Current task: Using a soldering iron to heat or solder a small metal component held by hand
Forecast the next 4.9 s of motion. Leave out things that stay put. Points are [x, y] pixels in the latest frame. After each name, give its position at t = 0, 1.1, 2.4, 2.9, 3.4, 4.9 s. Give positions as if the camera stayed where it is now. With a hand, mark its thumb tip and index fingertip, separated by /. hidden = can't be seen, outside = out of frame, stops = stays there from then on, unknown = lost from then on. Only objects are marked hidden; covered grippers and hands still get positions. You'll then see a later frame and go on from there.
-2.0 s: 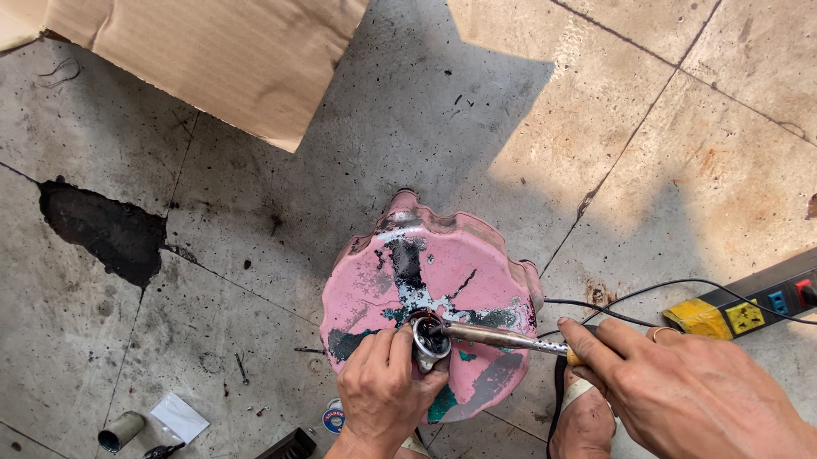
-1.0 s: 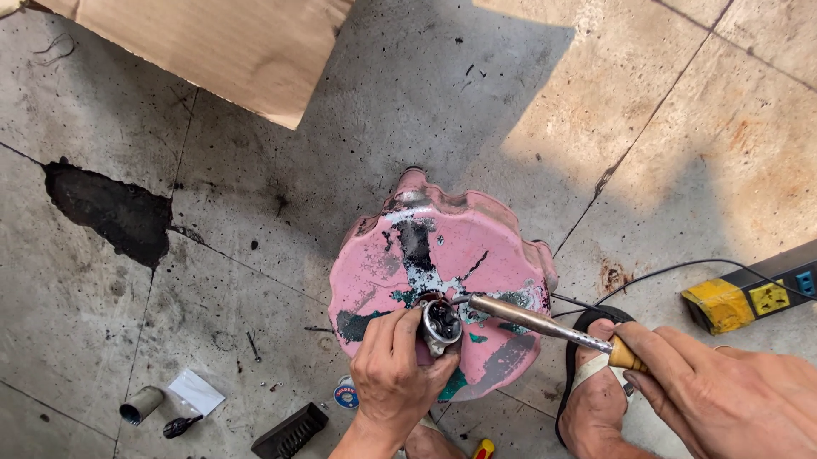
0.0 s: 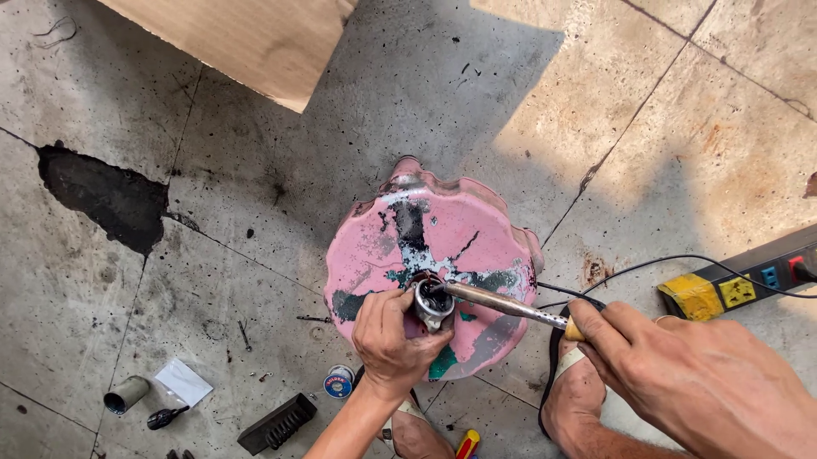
soldering iron with yellow handle: [536, 315] [533, 277] [547, 264] stops
small cylindrical metal component: [433, 302] [429, 269] [421, 256] stops
left hand: [443, 311]/[412, 293] [440, 284]/[410, 262] [435, 275]/[404, 253] stops
right hand: [596, 393]/[593, 300] [607, 317]/[585, 250] [614, 297]/[599, 244] [624, 292]/[604, 241] [641, 300]/[612, 240] [628, 299]/[597, 242]

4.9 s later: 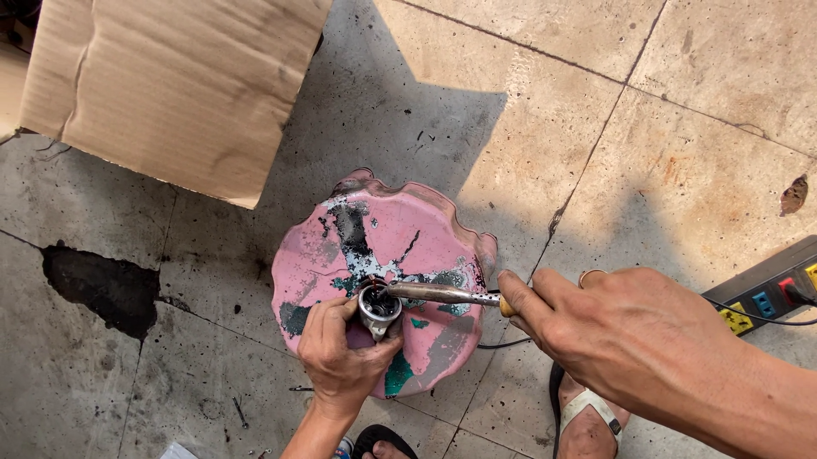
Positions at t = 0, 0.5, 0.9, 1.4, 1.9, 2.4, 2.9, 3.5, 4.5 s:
right hand: [557, 324]/[518, 272] [556, 334]/[532, 286] [553, 329]/[514, 267] [544, 331]/[520, 278] [542, 322]/[522, 278] [576, 324]/[520, 262] [581, 329]/[529, 272] [563, 317]/[518, 271] [568, 304]/[507, 257]

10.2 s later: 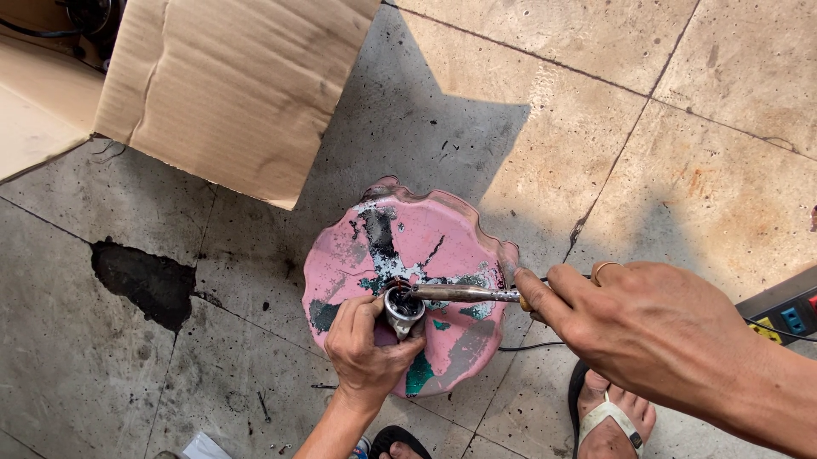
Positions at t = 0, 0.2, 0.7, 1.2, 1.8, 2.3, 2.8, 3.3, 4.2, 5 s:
soldering iron with yellow handle: [494, 295] [494, 294] [494, 295] [494, 296] [493, 296] [498, 311] [505, 313] [507, 311] [513, 313] [503, 302]
small cylindrical metal component: [403, 309] [403, 308] [404, 309] [403, 310] [406, 310] [407, 321] [406, 325] [401, 321] stops
left hand: [416, 323]/[384, 301] [417, 322]/[384, 302] [417, 322]/[385, 300] [416, 322]/[386, 301] [417, 318]/[386, 307] [419, 336]/[392, 320] [421, 330]/[391, 330] [419, 329]/[383, 308] stops
right hand: [587, 307]/[525, 260] [583, 310]/[525, 262] [578, 308]/[524, 262] [578, 308]/[520, 262] [580, 304]/[525, 264] [562, 315]/[515, 267] [551, 334]/[536, 290] [561, 331]/[539, 287] [598, 339]/[547, 283] [599, 317]/[539, 262]

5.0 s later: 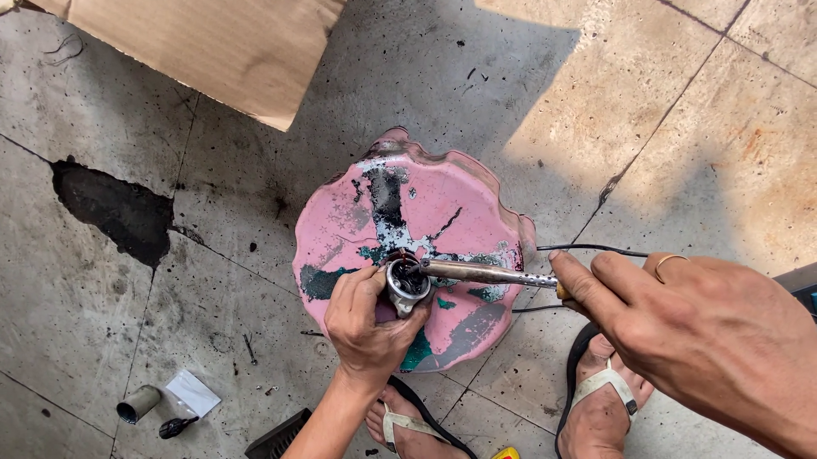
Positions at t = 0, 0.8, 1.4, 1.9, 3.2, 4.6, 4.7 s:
soldering iron with yellow handle: [525, 278] [517, 277] [541, 283] [651, 248] [673, 171] [766, 115] [794, 109]
left hand: [423, 296]/[392, 270] [423, 297]/[390, 271] [430, 295]/[390, 270] [424, 294]/[389, 269] [417, 282]/[385, 254] [433, 284]/[398, 257] [434, 288]/[399, 259]
right hand: [627, 307]/[573, 242] [619, 302]/[567, 236] [614, 317]/[590, 261] [683, 289]/[686, 248] [694, 186]/[731, 214] [758, 159]/[796, 194] [803, 162]/outside

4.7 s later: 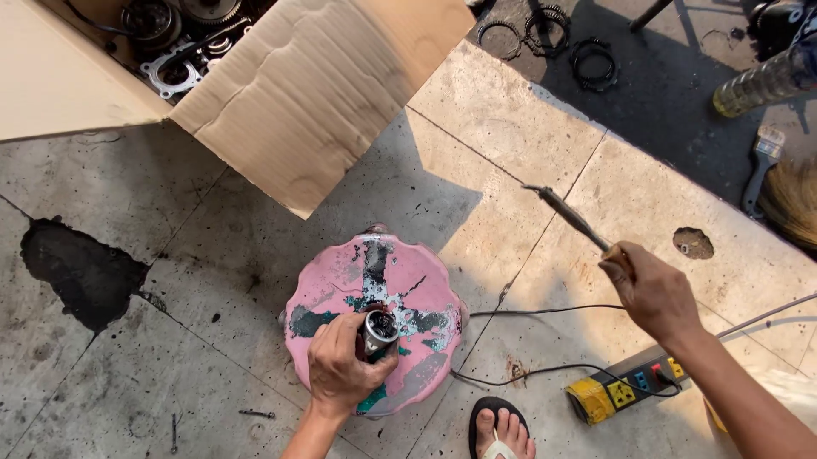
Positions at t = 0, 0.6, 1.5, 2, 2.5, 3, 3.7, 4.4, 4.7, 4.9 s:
soldering iron with yellow handle: [594, 237] [574, 333] [498, 330] stops
small cylindrical metal component: [379, 331] [377, 330] [397, 335] stops
left hand: [393, 343]/[369, 315] [389, 343]/[368, 313] [407, 342]/[384, 316] [407, 343]/[385, 317] [407, 342]/[386, 320] stops
right hand: [603, 264]/[612, 259] [579, 319]/[596, 308] [531, 343]/[519, 314] [534, 339]/[522, 310] [534, 342]/[523, 311] [531, 354]/[528, 320] [532, 356]/[532, 326] [531, 349]/[539, 330] stops

